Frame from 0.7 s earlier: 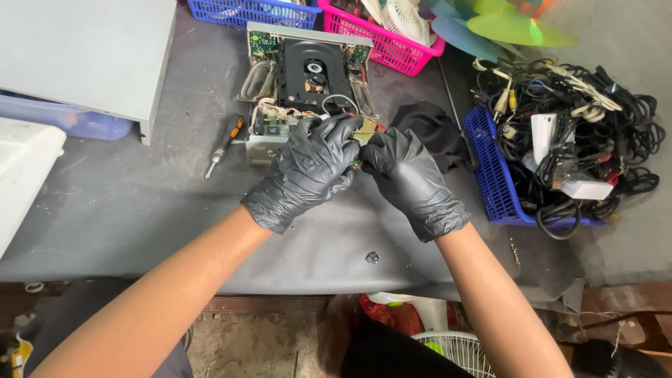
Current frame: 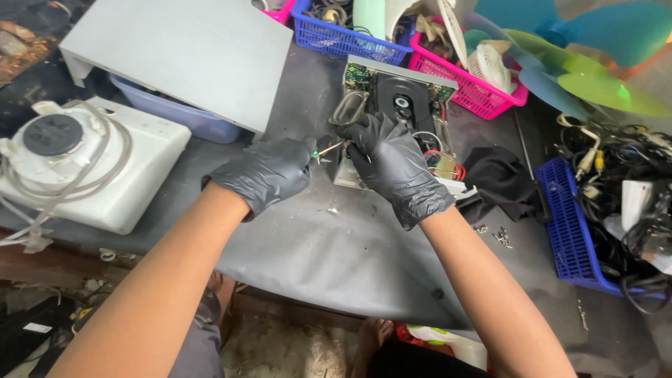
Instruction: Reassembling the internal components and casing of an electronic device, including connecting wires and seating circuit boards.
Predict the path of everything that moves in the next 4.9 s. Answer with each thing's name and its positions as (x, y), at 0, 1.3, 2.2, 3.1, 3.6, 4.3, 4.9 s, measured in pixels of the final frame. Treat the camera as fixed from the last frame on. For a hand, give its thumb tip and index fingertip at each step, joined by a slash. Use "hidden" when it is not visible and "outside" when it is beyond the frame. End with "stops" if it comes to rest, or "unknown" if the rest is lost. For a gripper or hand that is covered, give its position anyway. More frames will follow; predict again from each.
green-handled screwdriver: (317, 154) hidden hidden (274, 160) stops
black and orange screwdriver: hidden (278, 134) (274, 148) stops
left hand: (314, 164)/(305, 159) (279, 165)/(272, 156) (329, 151)/(314, 147) (388, 155)/(365, 149) (389, 190)/(387, 162) (393, 182)/(406, 159) (396, 186)/(414, 154)
right hand: (346, 144)/(346, 139) (290, 176)/(307, 152) (332, 160)/(330, 139) (399, 187)/(397, 165) (410, 188)/(406, 169) (426, 186)/(426, 167) (419, 185)/(417, 167)

